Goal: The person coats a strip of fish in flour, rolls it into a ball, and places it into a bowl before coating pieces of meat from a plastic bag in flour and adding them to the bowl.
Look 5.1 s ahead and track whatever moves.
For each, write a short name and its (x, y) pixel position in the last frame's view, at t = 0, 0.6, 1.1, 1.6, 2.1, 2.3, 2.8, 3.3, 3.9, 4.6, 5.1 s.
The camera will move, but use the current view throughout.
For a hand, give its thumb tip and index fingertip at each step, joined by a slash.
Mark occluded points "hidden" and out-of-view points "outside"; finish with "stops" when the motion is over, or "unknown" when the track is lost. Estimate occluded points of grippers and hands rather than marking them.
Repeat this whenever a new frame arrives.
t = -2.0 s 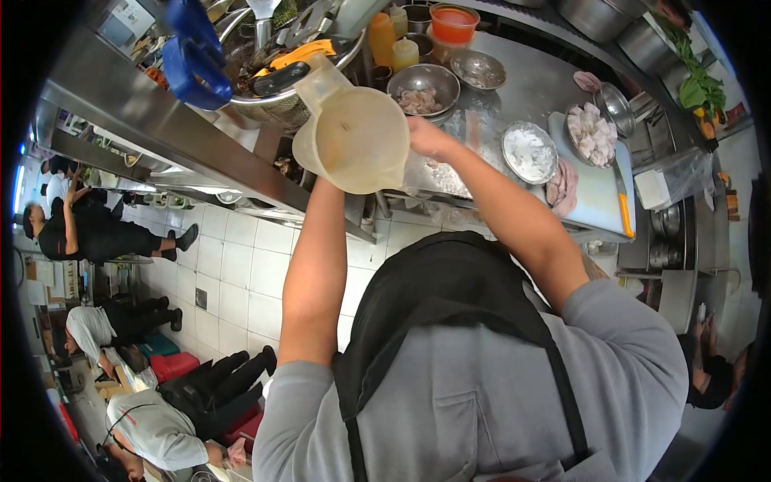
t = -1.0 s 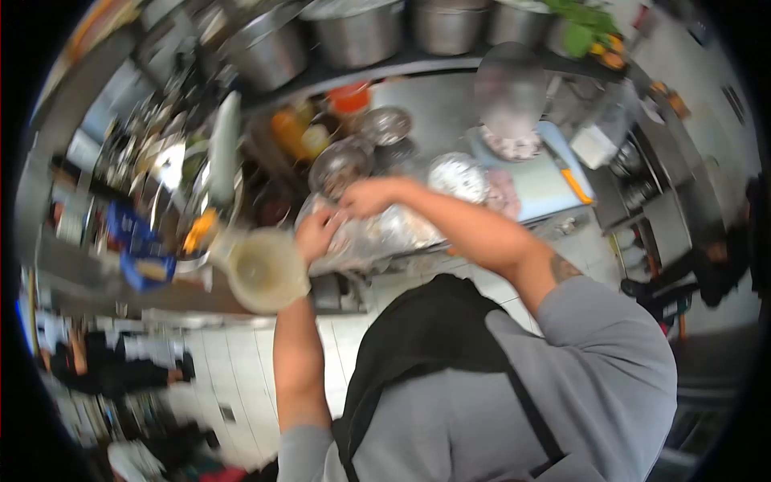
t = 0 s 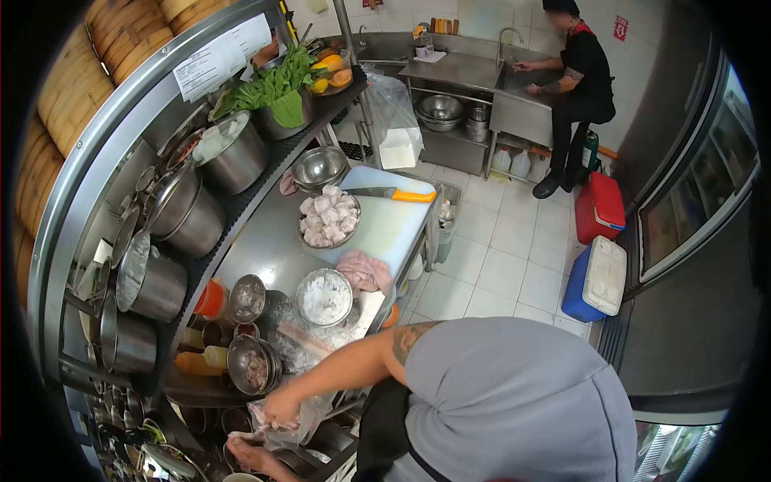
long pale pink strip of raw meat: (249, 435) (225, 419) (228, 410) (270, 413) hidden hidden hidden (248, 416) stops
left hand: (233, 439)/(237, 434) (208, 422)/(205, 414) (208, 424)/(208, 416) (258, 438)/(257, 432) (265, 427)/(257, 417) (266, 418)/(260, 415) (258, 420)/(257, 422) (266, 423)/(266, 427) (260, 422)/(259, 425) (251, 421)/(247, 414) (256, 428)/(249, 419)
right hand: (281, 424)/(281, 417) (248, 426)/(244, 421) (251, 398)/(254, 398) (271, 394)/(276, 389) (261, 427)/(260, 421) (261, 418)/(252, 418) (253, 419)/(251, 412) (252, 421)/(257, 417) (258, 418)/(245, 405) (260, 414)/(259, 413) (262, 408)/(262, 405)

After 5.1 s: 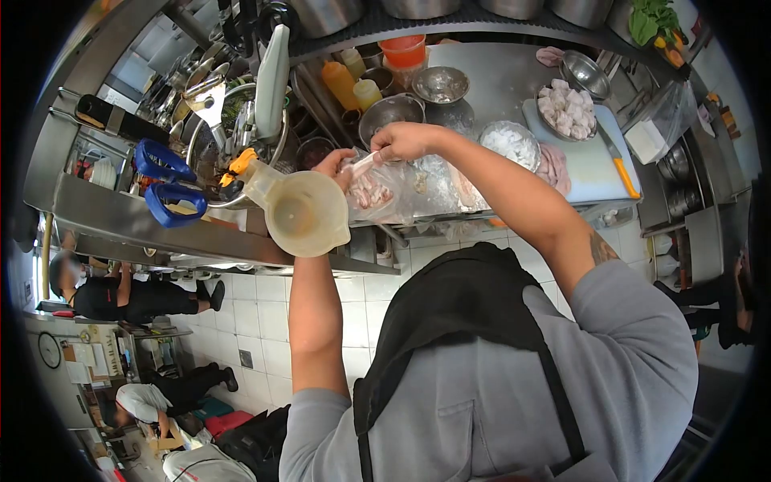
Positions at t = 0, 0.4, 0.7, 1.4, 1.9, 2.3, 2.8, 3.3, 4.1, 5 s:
long pale pink strip of raw meat: (361, 161) (362, 169) (368, 180) hidden hidden (343, 152) (395, 113) (450, 115) (456, 137) (448, 109)
left hand: (350, 172)/(354, 160) (365, 177)/(368, 180) (369, 180)/(363, 176) (323, 196)/(320, 195) (305, 182)/(304, 174) (345, 151)/(345, 148) (386, 112)/(377, 91) (458, 146)/(458, 143) (445, 177)/(448, 182) (424, 129)/(402, 129)
right hand: (381, 163)/(381, 161) (372, 170)/(375, 163) (370, 185)/(375, 181) (364, 163)/(369, 161) (375, 195)/(369, 185) (357, 175)/(344, 162) (396, 112)/(394, 114) (441, 83)/(435, 87) (443, 95)/(439, 100) (444, 87)/(439, 93)

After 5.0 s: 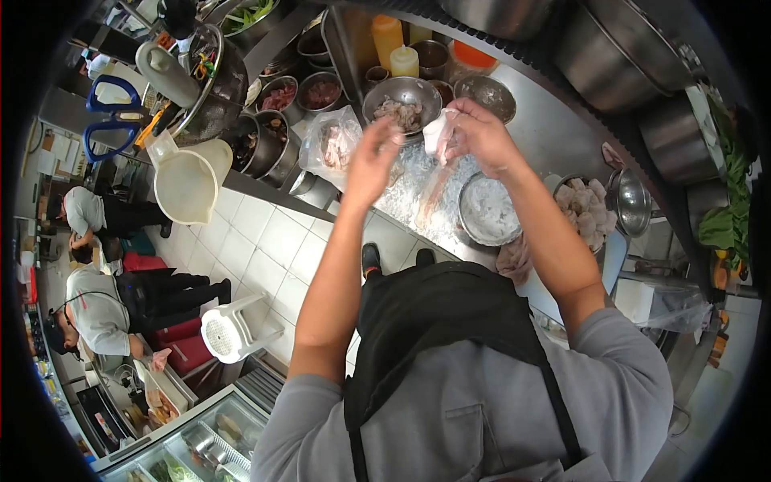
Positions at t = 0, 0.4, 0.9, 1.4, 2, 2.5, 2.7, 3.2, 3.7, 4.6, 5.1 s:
long pale pink strip of raw meat: (438, 136) (440, 164) (442, 171) (436, 175) (432, 188) (436, 179) (440, 168) (443, 167) (436, 178) (431, 188) (429, 193)
left hand: (402, 139)/(387, 123) (432, 181)/(433, 186) (433, 192)/(425, 190) (420, 208)/(414, 204) (430, 227)/(431, 216) (430, 204)/(421, 194) (441, 172)/(432, 153) (434, 195)/(434, 187) (419, 226)/(422, 212) (403, 221)/(403, 216) (421, 210)/(411, 209)
right hand: (450, 112)/(444, 114) (453, 140)/(450, 133) (457, 147)/(451, 142) (456, 147)/(451, 143) (443, 175)/(441, 169) (445, 163)/(446, 156) (449, 162)/(448, 156) (454, 155)/(451, 155) (452, 149)/(450, 145) (448, 148)/(447, 146) (436, 181)/(433, 180)

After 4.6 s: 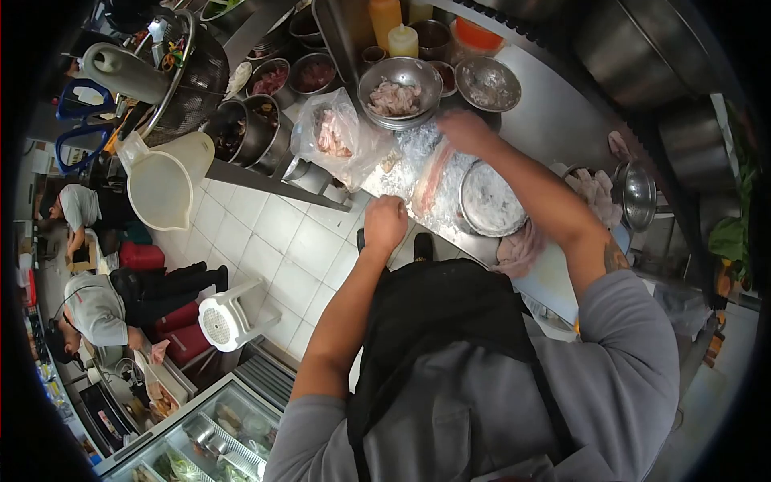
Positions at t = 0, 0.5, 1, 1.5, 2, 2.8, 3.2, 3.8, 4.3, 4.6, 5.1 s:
long pale pink strip of raw meat: (430, 175) (428, 179) (427, 179) (438, 160) (435, 161) (426, 166) (425, 168) (425, 156) (428, 169) (446, 152) (456, 107)
left hand: (401, 209)/(400, 204) (420, 198)/(409, 196) (418, 198)/(409, 196) (404, 211)/(407, 204) (406, 228)/(411, 209) (398, 231)/(413, 208) (397, 234)/(415, 210) (420, 157)/(426, 164) (440, 138)/(442, 141) (455, 113)/(463, 118) (455, 83)/(456, 97)
right hand: (449, 132)/(447, 130) (435, 167)/(433, 166) (436, 171)/(431, 164) (420, 206)/(422, 201) (422, 200)/(427, 197) (428, 177)/(434, 174) (440, 157)/(445, 154) (437, 152)/(442, 148) (441, 184)/(441, 182) (425, 214)/(421, 205) (459, 133)/(453, 126)

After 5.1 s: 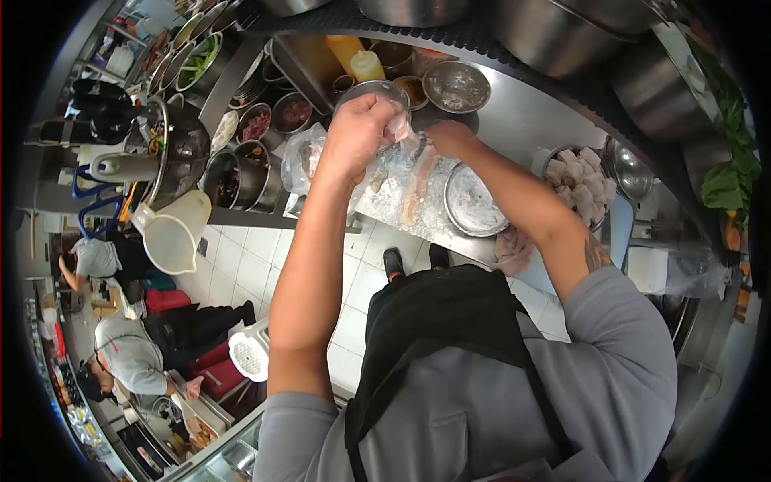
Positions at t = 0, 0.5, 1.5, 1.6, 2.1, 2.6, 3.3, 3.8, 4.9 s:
long pale pink strip of raw meat: (401, 127) (372, 175) (396, 160) (403, 168) (415, 180) (417, 177) (418, 170) (420, 176) (422, 166)
left hand: (396, 104)/(401, 116) (363, 156)/(371, 164) (372, 163)/(372, 165) (383, 177)/(382, 180) (407, 204)/(403, 207) (405, 208)/(399, 200) (408, 214)/(413, 197) (408, 188)/(410, 171) (404, 227)/(406, 205)
right hand: (436, 142)/(430, 136) (437, 141)/(435, 136) (417, 154)/(415, 156) (426, 155)/(425, 155) (427, 159)/(423, 155) (427, 141)/(421, 138) (431, 143)/(430, 140) (430, 162)/(427, 161) (432, 197)/(431, 194)

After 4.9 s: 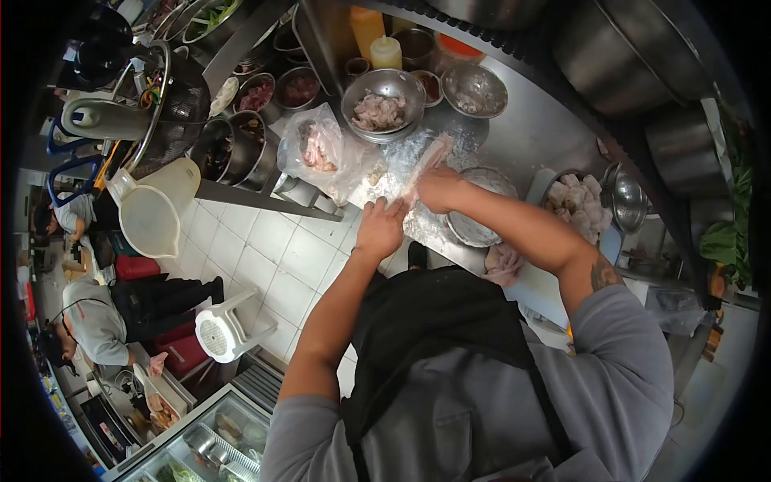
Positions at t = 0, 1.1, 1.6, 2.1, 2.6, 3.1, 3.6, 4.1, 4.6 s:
long pale pink strip of raw meat: (426, 166) (426, 164) (430, 153) (435, 143) (437, 148) (434, 148) (432, 150) (415, 181) (422, 175)
left hand: (398, 226)/(403, 203) (423, 210)/(421, 185) (439, 185)/(438, 157) (439, 171)/(439, 157) (432, 165)/(429, 152) (432, 172)/(435, 156) (426, 172)/(429, 162) (412, 206)/(409, 199) (422, 194)/(420, 189)
right hand: (433, 199)/(431, 196) (449, 146)/(440, 144) (452, 150)/(442, 149) (457, 151)/(454, 148) (452, 144)/(449, 139) (446, 149)/(447, 143) (445, 142)/(443, 142) (432, 172)/(429, 173) (431, 179)/(430, 176)

